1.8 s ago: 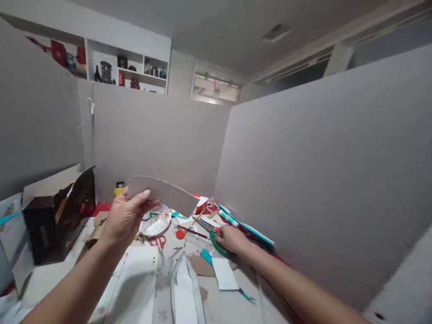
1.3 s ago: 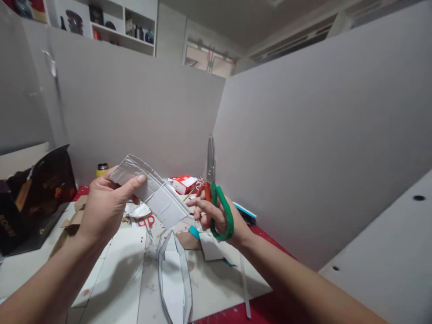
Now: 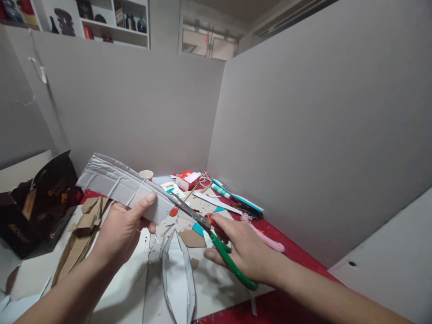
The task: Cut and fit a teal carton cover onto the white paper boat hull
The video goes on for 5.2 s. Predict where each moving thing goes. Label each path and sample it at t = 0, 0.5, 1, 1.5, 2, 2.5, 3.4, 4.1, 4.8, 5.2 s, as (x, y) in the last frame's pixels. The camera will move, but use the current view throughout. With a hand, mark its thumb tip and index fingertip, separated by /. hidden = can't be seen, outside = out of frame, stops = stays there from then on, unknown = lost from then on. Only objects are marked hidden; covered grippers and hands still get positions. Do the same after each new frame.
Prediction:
large scissors with green and orange handles: (209, 231) (211, 236) (213, 241) (214, 243) (215, 242) (211, 240) (215, 246) (221, 228) (213, 212) (214, 212)
teal carton piece with ST lettering and white back: (127, 187) (131, 190) (141, 198) (152, 204) (153, 203) (152, 205) (166, 220) (179, 232) (161, 230) (193, 283)
left hand: (160, 197)/(141, 228) (164, 201)/(160, 213) (170, 203)/(169, 225) (180, 215)/(182, 217) (179, 213)/(183, 219) (166, 200)/(168, 199) (176, 212)/(180, 208) (192, 223)/(193, 224) (179, 224)/(184, 210) (197, 259)/(209, 249)
right hand: (205, 250)/(215, 238) (206, 253)/(218, 243) (208, 258)/(220, 255) (209, 258)/(219, 251) (209, 255)/(223, 254) (202, 253)/(217, 250) (205, 256)/(222, 255) (208, 232)/(215, 238) (213, 206)/(212, 200) (198, 245)/(187, 233)

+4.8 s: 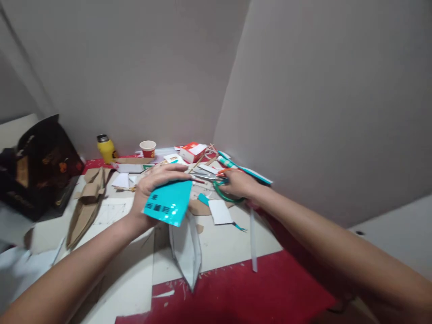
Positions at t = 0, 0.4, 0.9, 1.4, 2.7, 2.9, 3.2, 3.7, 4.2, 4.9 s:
teal carton piece with ST lettering and white back: (169, 200) (203, 248) (205, 197) (197, 211) (184, 223) (184, 223) (184, 223) (183, 223) (181, 222) (189, 189)
left hand: (189, 194)/(195, 179) (209, 228)/(222, 218) (197, 199)/(198, 195) (192, 205)/(188, 209) (186, 219)/(176, 223) (187, 218)/(178, 224) (187, 219)/(179, 223) (183, 212)/(184, 213) (176, 192)/(177, 195) (186, 186)/(181, 193)
right hand: (218, 177)/(217, 172) (207, 214)/(195, 202) (225, 191)/(213, 180) (207, 222)/(195, 198) (191, 243)/(187, 214) (193, 245)/(186, 214) (195, 240)/(186, 215) (196, 238)/(184, 217) (197, 235)/(183, 213) (216, 197)/(214, 167)

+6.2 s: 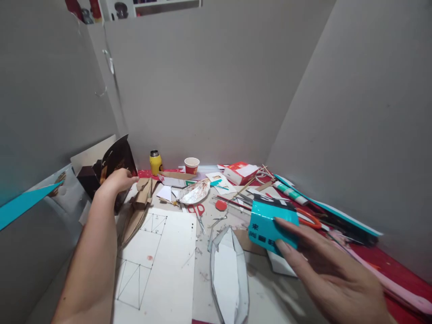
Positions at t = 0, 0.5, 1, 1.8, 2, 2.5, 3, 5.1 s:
teal carton piece with ST lettering and white back: (273, 222) (266, 226) (267, 218) (268, 219) (263, 215) (265, 217) (280, 214) (272, 223)
left hand: (140, 179)/(136, 181) (145, 187)/(143, 185) (195, 181)/(193, 186) (265, 227)/(255, 230) (263, 226)/(255, 232) (265, 233)/(270, 225) (264, 235)/(267, 225) (240, 215)/(241, 202)
right hand: (281, 243)/(278, 221) (275, 245)/(270, 223) (269, 239)/(273, 213) (271, 235)/(264, 235) (268, 235)/(262, 235) (282, 237)/(280, 222) (286, 236)/(292, 229) (294, 218)/(288, 209)

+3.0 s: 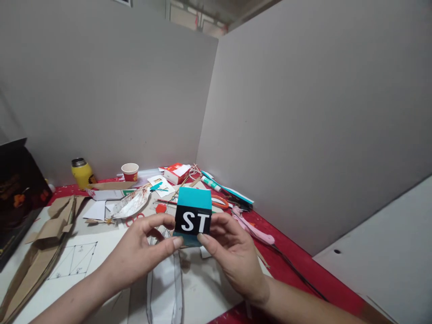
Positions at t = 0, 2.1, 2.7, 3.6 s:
teal carton piece with ST lettering and white back: (194, 214) (189, 224) stops
left hand: (183, 240)/(187, 227) (164, 225)/(166, 209) (164, 235)/(169, 204) (157, 222)/(166, 195)
right hand: (198, 234)/(201, 226) (203, 214)/(201, 206) (195, 225)/(194, 213) (199, 226)/(196, 216)

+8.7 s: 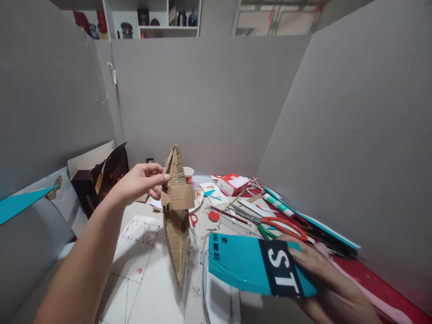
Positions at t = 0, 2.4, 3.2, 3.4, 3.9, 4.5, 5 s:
teal carton piece with ST lettering and white back: hidden (245, 280) (234, 232) (240, 234) (263, 225) (280, 239) (259, 247)
white paper boat hull: (221, 295) (221, 295) (221, 295) (221, 295) (221, 295) (216, 285) (228, 277)
brown cardboard boat: (177, 212) (150, 207) stops

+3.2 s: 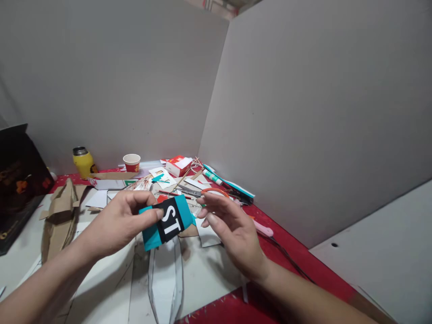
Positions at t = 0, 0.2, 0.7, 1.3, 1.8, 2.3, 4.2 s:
teal carton piece with ST lettering and white back: (166, 221) (172, 221) (195, 204) (207, 213) (193, 224) (193, 228) (181, 229)
white paper boat hull: (166, 277) (166, 277) (166, 277) (160, 276) (171, 263) (175, 251) (183, 254)
left hand: (168, 211)/(159, 223) (171, 212)/(161, 224) (168, 205)/(165, 198) (157, 235)/(156, 234) (159, 230)/(158, 225) (164, 226)/(163, 227) (179, 222)/(174, 210)
right hand: (206, 216)/(203, 197) (193, 240)/(195, 204) (207, 210)/(197, 204) (191, 220)/(205, 241) (184, 228)/(183, 228) (185, 233)/(188, 237) (186, 236)/(177, 222)

